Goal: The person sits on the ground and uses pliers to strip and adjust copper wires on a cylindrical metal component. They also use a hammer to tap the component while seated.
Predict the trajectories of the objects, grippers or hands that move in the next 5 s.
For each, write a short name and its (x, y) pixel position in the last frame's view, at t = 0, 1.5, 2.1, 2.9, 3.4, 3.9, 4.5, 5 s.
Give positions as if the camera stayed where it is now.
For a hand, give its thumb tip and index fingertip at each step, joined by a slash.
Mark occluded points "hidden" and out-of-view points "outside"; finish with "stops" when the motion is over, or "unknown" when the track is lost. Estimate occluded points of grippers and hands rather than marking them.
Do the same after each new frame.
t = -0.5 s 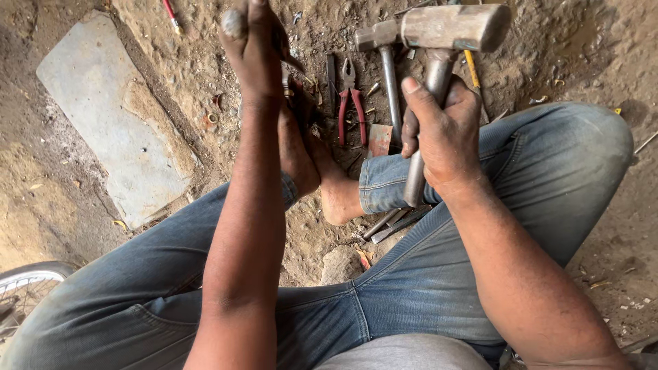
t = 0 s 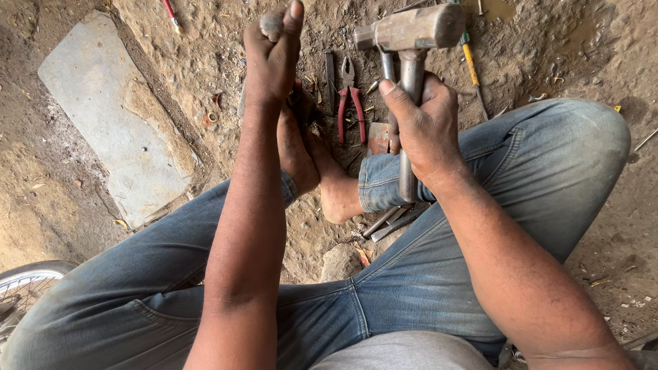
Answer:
metal-handled hammer: (412, 62) (434, 63) (385, 103) (381, 115) stops
cylindrical stator with copper windings: hidden hidden hidden outside outside (349, 110) (356, 58) (329, 94)
left hand: (293, 8)/(293, 43) (298, 84)/(282, 53) (286, 53)/(287, 44) outside outside (322, 98)/(299, 85) (248, 74)/(242, 39) (327, 137)/(333, 76)
right hand: (385, 85)/(389, 95) (417, 67)/(419, 67) (407, 125)/(402, 95) (374, 68)/(378, 51) outside (310, 141)/(333, 87) (332, 92)/(350, 47) (373, 56)/(324, 84)

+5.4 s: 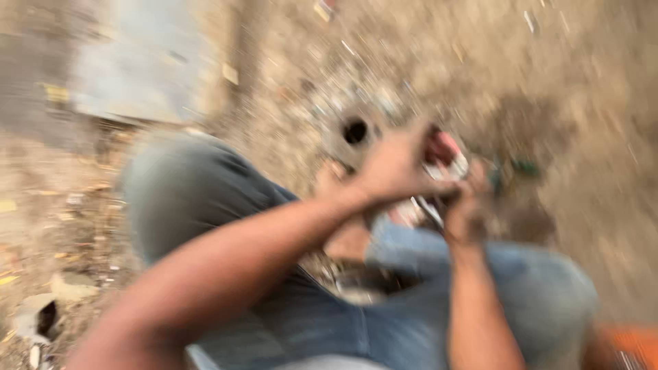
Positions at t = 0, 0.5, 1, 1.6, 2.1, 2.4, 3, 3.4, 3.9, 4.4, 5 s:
cylindrical stator with copper windings: (440, 156) (422, 76) (405, 68) (405, 50) (377, 57) (367, 77) (370, 86) (358, 94) (359, 96) (358, 87) (355, 84)
red-handled pliers: (394, 170) (394, 170) (399, 169) (405, 168) (494, 165) (439, 173) (418, 177) (402, 179) (411, 179) (477, 254) (401, 166)
left hand: (457, 184)/(440, 139) (455, 46)/(423, 57) (405, 11)/(402, 37) outside/(398, 15) outside/(391, 37) (341, 13)/(381, 45) (359, 39)/(369, 60) (348, 38)/(367, 73) (353, 42)/(362, 67) (359, 44)/(348, 62) (363, 38)/(351, 50)
right hand: (465, 178)/(456, 152) (381, 182)/(387, 177) (371, 166)/(390, 165) (412, 153)/(414, 162) (476, 177)/(476, 162) (417, 209)/(421, 161) (386, 207)/(398, 168) (382, 218)/(388, 174) (386, 214)/(391, 185) (420, 206)/(452, 198) (388, 181)/(409, 158)

